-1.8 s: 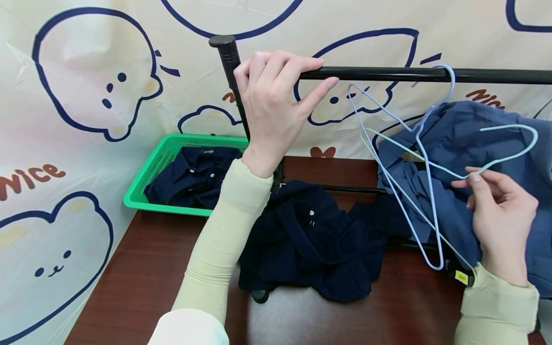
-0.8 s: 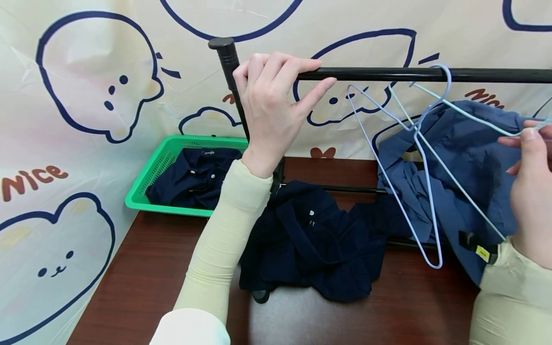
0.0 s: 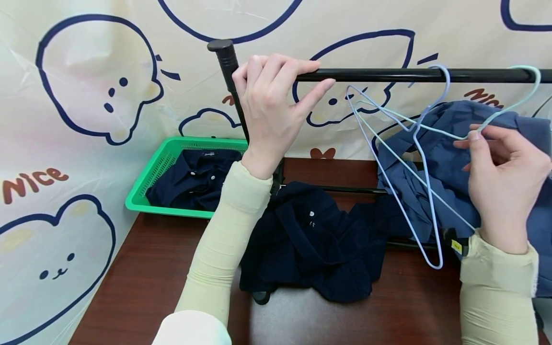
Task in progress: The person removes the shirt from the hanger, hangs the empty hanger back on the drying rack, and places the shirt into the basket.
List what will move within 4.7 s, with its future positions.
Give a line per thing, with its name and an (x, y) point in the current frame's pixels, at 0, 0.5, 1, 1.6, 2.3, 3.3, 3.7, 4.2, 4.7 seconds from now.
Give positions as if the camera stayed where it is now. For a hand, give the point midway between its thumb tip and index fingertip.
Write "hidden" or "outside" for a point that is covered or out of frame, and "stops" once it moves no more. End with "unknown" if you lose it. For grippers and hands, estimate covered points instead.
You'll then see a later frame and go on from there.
mint green wire hanger: (453, 153) (468, 153) (469, 154) (471, 155) (478, 160) stops
left hand: (318, 70) (318, 70) (318, 70) (318, 70) (319, 71) (319, 70) (319, 72) (308, 111) (300, 194)
right hand: (468, 128) (489, 127) (492, 127) (519, 125) (478, 150) (365, 217) (345, 225) (342, 221) (338, 222)

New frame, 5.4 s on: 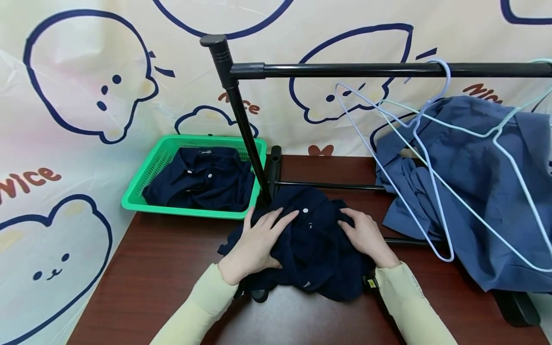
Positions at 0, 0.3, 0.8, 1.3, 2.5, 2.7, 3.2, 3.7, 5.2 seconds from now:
navy polo shirt: (306, 241) (306, 240) (305, 240) (299, 246) (213, 198) (172, 157) (199, 172) (198, 170) (204, 173)
left hand: (284, 241) (280, 228) (276, 215) (281, 245) (180, 181) (138, 158) (166, 167) (165, 153) (194, 175)
right hand: (331, 215) (329, 201) (326, 198) (309, 236) (226, 198) (201, 176) (213, 178) (210, 172) (214, 195)

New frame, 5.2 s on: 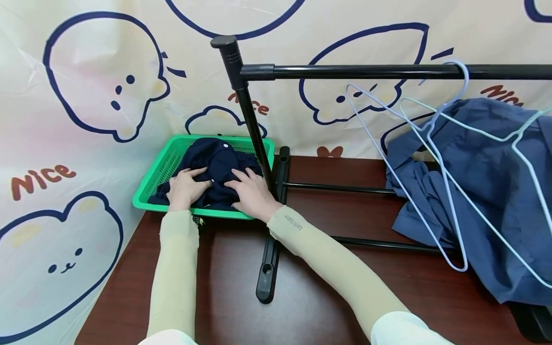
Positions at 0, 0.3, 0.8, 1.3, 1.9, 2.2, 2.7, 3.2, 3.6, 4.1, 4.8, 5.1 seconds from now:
navy polo shirt: (213, 172) (213, 172) (214, 173) (216, 172) (197, 171) stops
left hand: (203, 174) (203, 173) (201, 171) (196, 159) (193, 131) (198, 122) (239, 101) (314, 94) (335, 85) (334, 74) (331, 67) (331, 67)
right hand: (223, 195) (226, 196) (241, 200) (270, 208) (287, 208) (294, 206) (304, 200) (309, 198) (318, 197) (339, 191) (374, 185) (389, 183)

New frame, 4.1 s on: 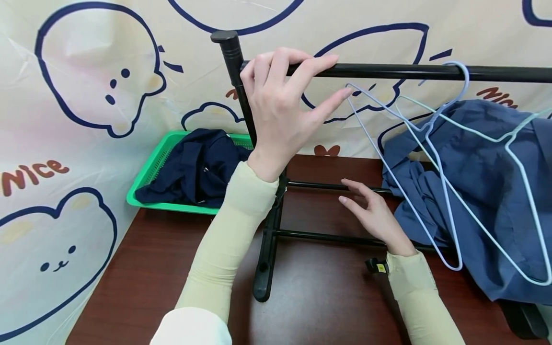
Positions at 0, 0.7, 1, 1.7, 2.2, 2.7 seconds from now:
right hand: (337, 190) (372, 185) (387, 183) (416, 181) (445, 180) (474, 182)

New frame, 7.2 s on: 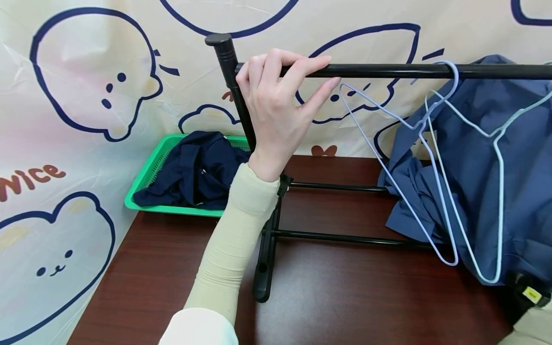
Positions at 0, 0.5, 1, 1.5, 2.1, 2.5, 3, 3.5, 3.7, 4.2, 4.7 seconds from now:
slate blue shirt: hidden hidden hidden (441, 208) (419, 198) (398, 202) (368, 206) (350, 206) (357, 207) (355, 212) (338, 224)
mint green wire hanger: hidden hidden hidden (470, 197) (436, 194) (413, 198) (378, 197) (357, 198) (365, 197) (371, 202) (349, 213)
left hand: (327, 67) (327, 66) (326, 66) (327, 66) (326, 67) (327, 65) (327, 65) (316, 104) (312, 147) (307, 190) (291, 204)

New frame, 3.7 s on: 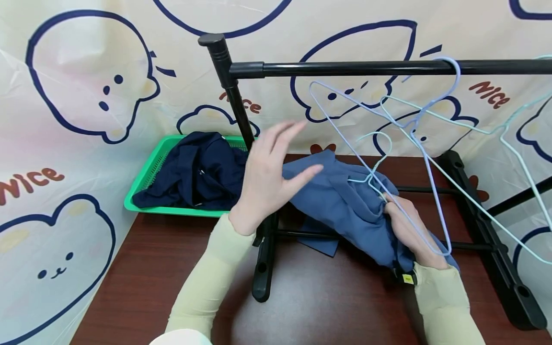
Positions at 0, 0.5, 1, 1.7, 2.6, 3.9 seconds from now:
slate blue shirt: (355, 206) (354, 211) (337, 224) (298, 221) (309, 225) (314, 228)
mint green wire hanger: (364, 196) (369, 201) (347, 212) (324, 204) (307, 203) (269, 206)
left hand: (308, 146) (305, 190) (289, 203) (243, 201) (258, 213) (260, 202)
right hand: (384, 209) (390, 216) (360, 220) (342, 211) (346, 207) (342, 213)

